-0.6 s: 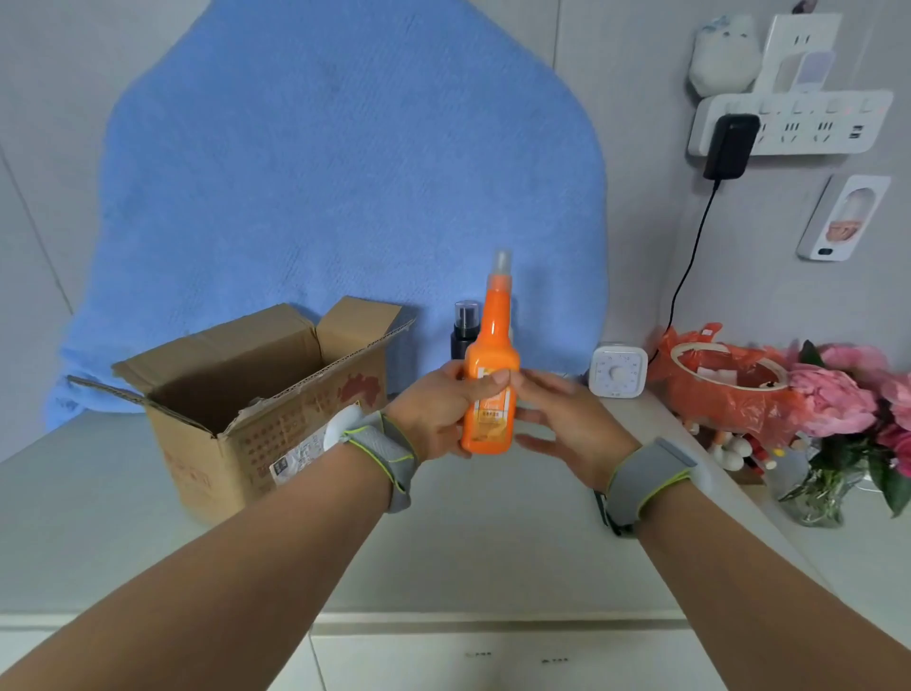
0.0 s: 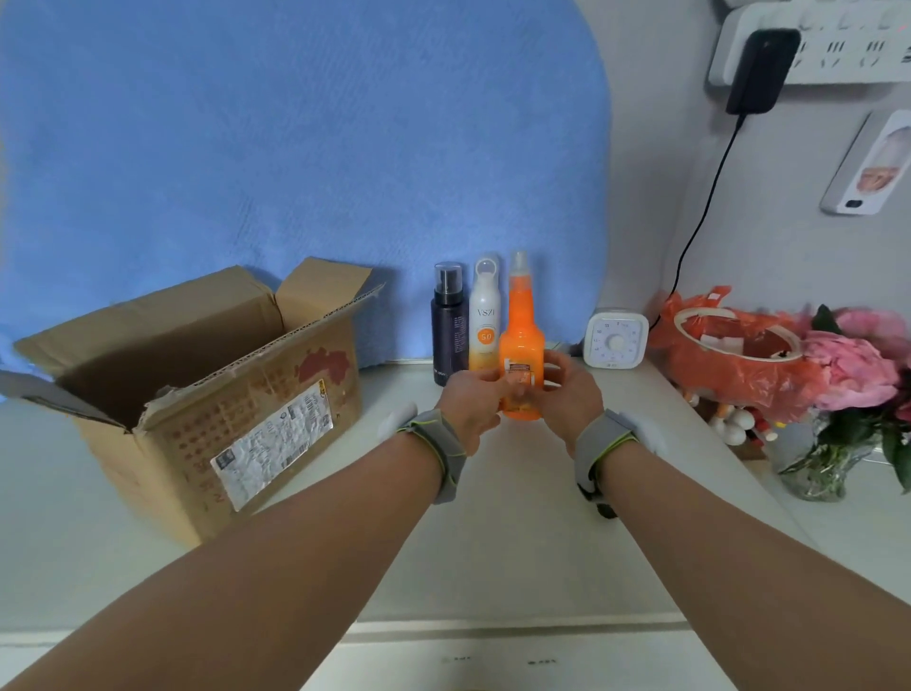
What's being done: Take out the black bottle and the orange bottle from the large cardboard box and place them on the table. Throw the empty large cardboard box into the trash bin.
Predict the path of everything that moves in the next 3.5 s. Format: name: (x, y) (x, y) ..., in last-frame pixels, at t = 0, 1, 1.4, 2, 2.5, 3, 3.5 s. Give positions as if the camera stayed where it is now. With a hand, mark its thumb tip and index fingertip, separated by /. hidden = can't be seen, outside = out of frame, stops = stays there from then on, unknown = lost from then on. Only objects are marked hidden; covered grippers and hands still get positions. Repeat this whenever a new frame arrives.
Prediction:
orange spray bottle: (521, 352) (538, 326) stops
large cardboard box: (214, 399) (214, 399) (214, 399) (214, 399) (253, 377) (106, 381) outside
left hand: (520, 376)/(516, 374) (534, 384)/(531, 359) (531, 412)/(506, 385) (421, 341)/(426, 285) (306, 425)/(250, 443) outside outside
right hand: (506, 385)/(531, 354) (532, 371)/(539, 356) (525, 402)/(542, 374) (423, 333)/(419, 355) (267, 360)/(285, 385) (118, 410)/(144, 387) outside

